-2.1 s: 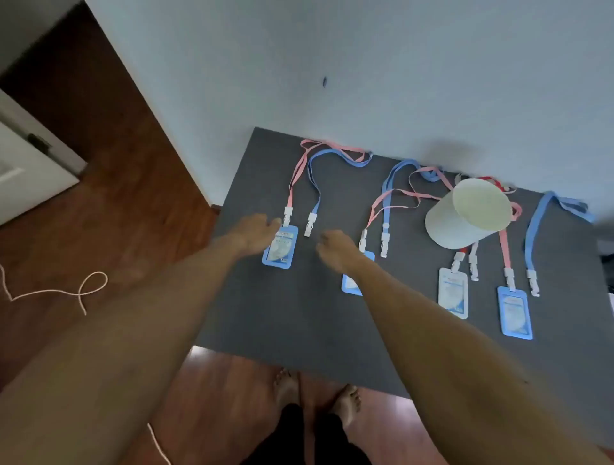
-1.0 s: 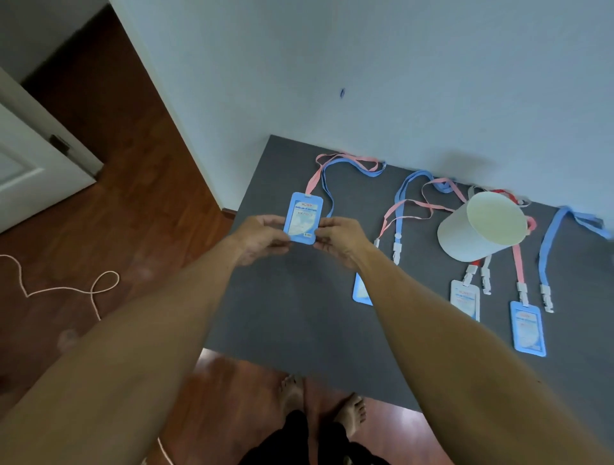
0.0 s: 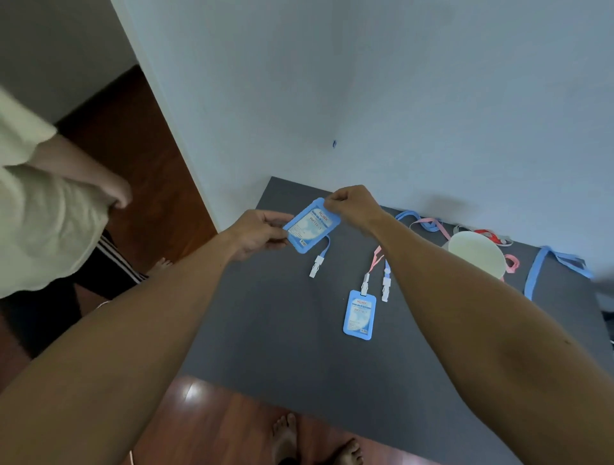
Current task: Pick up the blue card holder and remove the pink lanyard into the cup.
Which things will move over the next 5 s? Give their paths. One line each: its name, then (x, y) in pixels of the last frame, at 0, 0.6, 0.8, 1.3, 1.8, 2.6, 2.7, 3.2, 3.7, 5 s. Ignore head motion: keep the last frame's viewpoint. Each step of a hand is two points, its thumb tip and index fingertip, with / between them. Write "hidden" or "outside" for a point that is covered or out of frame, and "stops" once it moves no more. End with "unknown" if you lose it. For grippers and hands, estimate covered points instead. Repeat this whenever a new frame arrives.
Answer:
blue card holder: (311, 225) (319, 209) (318, 206) (317, 202) (316, 197) (325, 207) (323, 207) (331, 195) (393, 99) (559, 99)
pink lanyard: (334, 215) (334, 229) (330, 227) (358, 234) (374, 260) (370, 269) (369, 268) (372, 258) (418, 178) (598, 195)
left hand: (288, 235)/(295, 221) (306, 227)/(303, 190) (300, 225)/(303, 185) (300, 219)/(304, 178) (301, 217)/(300, 173) (304, 221)/(311, 181) (304, 221)/(310, 181) (311, 212)/(316, 168) (363, 127)/(370, 63) (513, 129)/(534, 62)
right hand: (329, 202)/(328, 211) (348, 206)/(346, 214) (347, 202)/(346, 208) (357, 212)/(352, 209) (352, 205)/(364, 200) (368, 212)/(369, 219) (366, 214)/(366, 221) (389, 199)/(387, 203) (488, 76)/(479, 85) outside

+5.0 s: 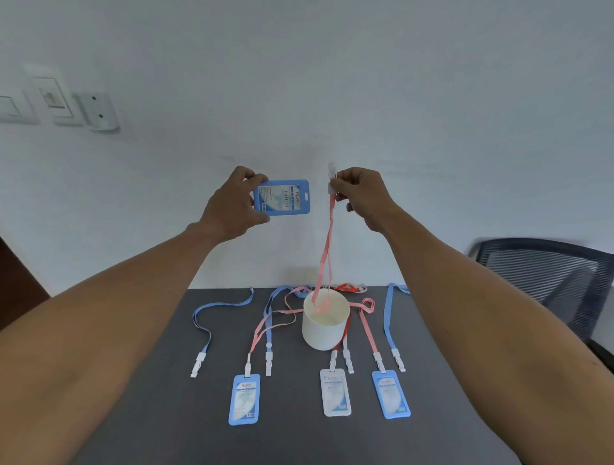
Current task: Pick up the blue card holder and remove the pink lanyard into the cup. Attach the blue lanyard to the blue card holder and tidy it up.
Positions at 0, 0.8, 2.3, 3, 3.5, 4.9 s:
blue card holder: (282, 197) (270, 248) (166, 300) (136, 337) (141, 341) (154, 338)
pink lanyard: (328, 244) (318, 295) (293, 316) stops
blue lanyard: (199, 314) (199, 314) (199, 314) (187, 313) (202, 310) (210, 338)
left hand: (268, 218)/(264, 180) (257, 266)/(254, 234) (154, 320)/(149, 287) (125, 357)/(119, 326) (130, 360)/(125, 329) (140, 357)/(141, 320)
right hand: (337, 184)/(336, 188) (325, 275)/(327, 278) (214, 321)/(219, 314) (203, 365)/(191, 363) (201, 369)/(197, 369) (189, 332)/(188, 331)

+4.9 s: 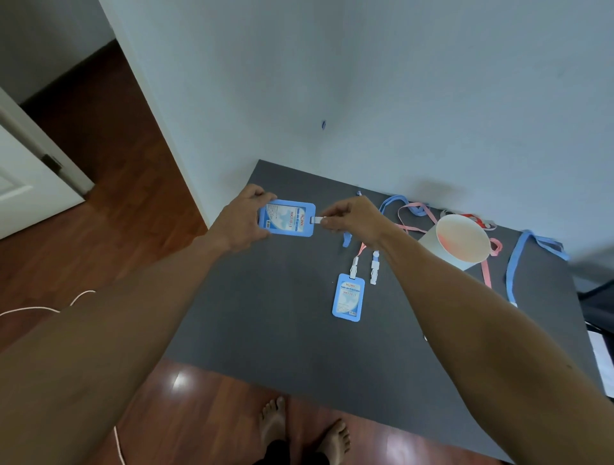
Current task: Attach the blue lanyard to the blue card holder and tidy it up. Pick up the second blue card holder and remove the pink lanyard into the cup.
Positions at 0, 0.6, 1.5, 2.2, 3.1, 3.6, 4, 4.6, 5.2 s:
blue card holder: (287, 218) (296, 221) (271, 267) (269, 267) (273, 265) stops
blue lanyard: (346, 237) (352, 245) (318, 213) (317, 219) (307, 198) stops
blue card holder: (348, 297) (348, 297) (348, 297) (348, 297) (348, 297) (348, 297) (348, 297) (348, 297) (361, 281)
left hand: (272, 233)/(275, 195) (280, 235)/(282, 196) (258, 268)/(257, 270) (255, 263)/(253, 268) (270, 274)/(268, 261) (271, 275)/(268, 261) (272, 264)/(268, 257) (331, 288)/(334, 288) (347, 293)/(343, 274)
right hand: (324, 223)/(322, 221) (335, 224)/(333, 232) (339, 199)/(332, 207) (312, 221)/(296, 214) (322, 237)/(313, 233) (317, 258)/(306, 259) (332, 256)/(326, 245) (373, 295)/(371, 300) (373, 288)/(375, 282)

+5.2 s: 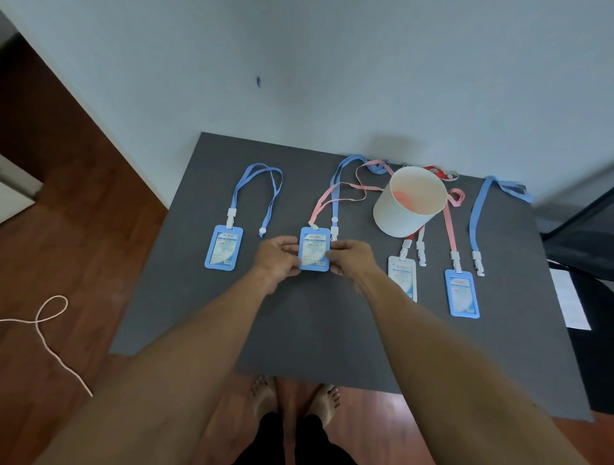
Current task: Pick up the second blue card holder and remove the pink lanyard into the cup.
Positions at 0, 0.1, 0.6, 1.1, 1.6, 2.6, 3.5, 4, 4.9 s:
blue card holder: (315, 249) (319, 237) (339, 185) (338, 182) (338, 154) (330, 139) (331, 136) (332, 134) (344, 105)
pink lanyard: (346, 190) (353, 192) (366, 198) (364, 201) (363, 194) (387, 192) (404, 202) (406, 201) (386, 179)
left hand: (300, 264)/(296, 245) (305, 256)/(298, 237) (324, 210)/(320, 191) (310, 192)/(320, 179) (329, 159)/(319, 127) (309, 163)/(312, 111) (308, 159)/(313, 108) (308, 155)/(313, 105) (321, 131)/(323, 75)
right hand: (328, 255)/(330, 249) (331, 246)/(334, 240) (359, 173)/(360, 172) (356, 147)/(357, 158) (373, 141)/(378, 156) (378, 156)/(380, 137) (383, 145)/(384, 150) (392, 139)/(392, 149) (422, 99)/(418, 108)

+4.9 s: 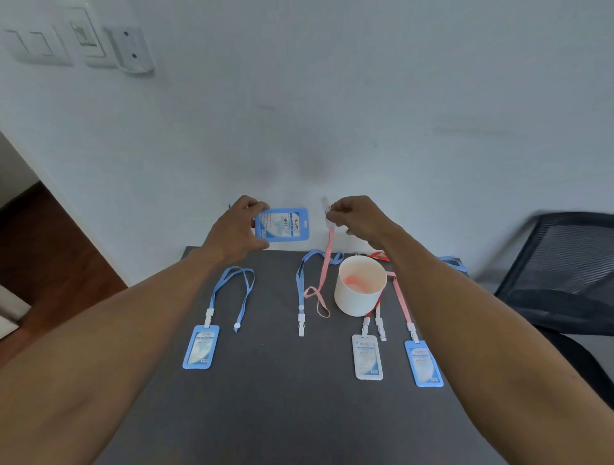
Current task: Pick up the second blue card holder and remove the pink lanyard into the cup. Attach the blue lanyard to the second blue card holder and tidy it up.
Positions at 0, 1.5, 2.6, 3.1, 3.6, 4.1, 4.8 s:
blue card holder: (282, 224) (327, 160) (308, 221) (280, 230) (254, 261) (252, 276) (250, 271)
pink lanyard: (324, 270) (376, 223) (362, 283) (356, 285) stops
blue lanyard: (301, 270) (301, 270) (301, 270) (301, 270) (301, 270) (300, 268) (313, 263)
left hand: (268, 243)/(265, 208) (311, 182)/(308, 142) (295, 239)/(293, 206) (268, 249)/(263, 216) (243, 279)/(239, 249) (242, 292)/(238, 265) (239, 286)/(237, 259)
right hand: (332, 216)/(332, 221) (392, 157)/(391, 158) (370, 278)/(371, 276) (330, 271)/(330, 267) (310, 322)/(299, 316) (306, 326)/(296, 327) (300, 304)/(298, 304)

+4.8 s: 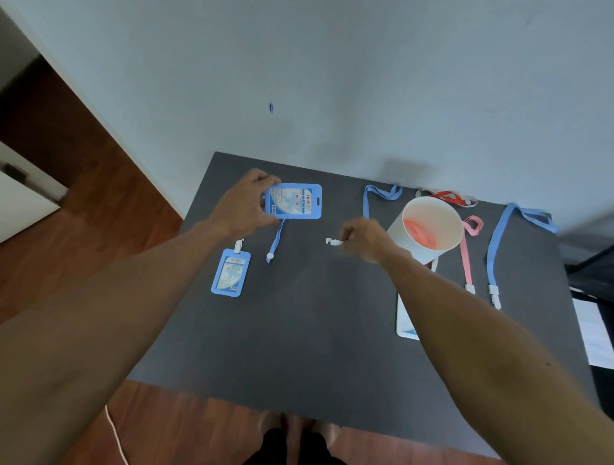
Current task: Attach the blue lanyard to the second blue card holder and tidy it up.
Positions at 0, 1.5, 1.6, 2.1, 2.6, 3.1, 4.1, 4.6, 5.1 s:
blue card holder: (294, 201) (324, 175) (323, 176) (322, 183) (314, 217) (314, 284) (313, 288) stops
blue lanyard: (368, 197) (391, 233) (388, 233) (375, 230) (388, 214) (380, 216) (343, 218) (349, 228) (345, 231)
left hand: (278, 218)/(278, 182) (301, 197)/(308, 146) (298, 197)/(305, 147) (313, 202)/(302, 162) (294, 220)/(296, 219) (299, 294)/(299, 294) (298, 295)/(297, 288) stops
right hand: (347, 246)/(345, 247) (383, 182)/(384, 193) (381, 181)/(381, 195) (372, 182)/(375, 194) (380, 188)/(379, 177) (378, 223)/(368, 217) (362, 247)/(360, 249) (353, 281)/(350, 279) (345, 276)/(367, 266)

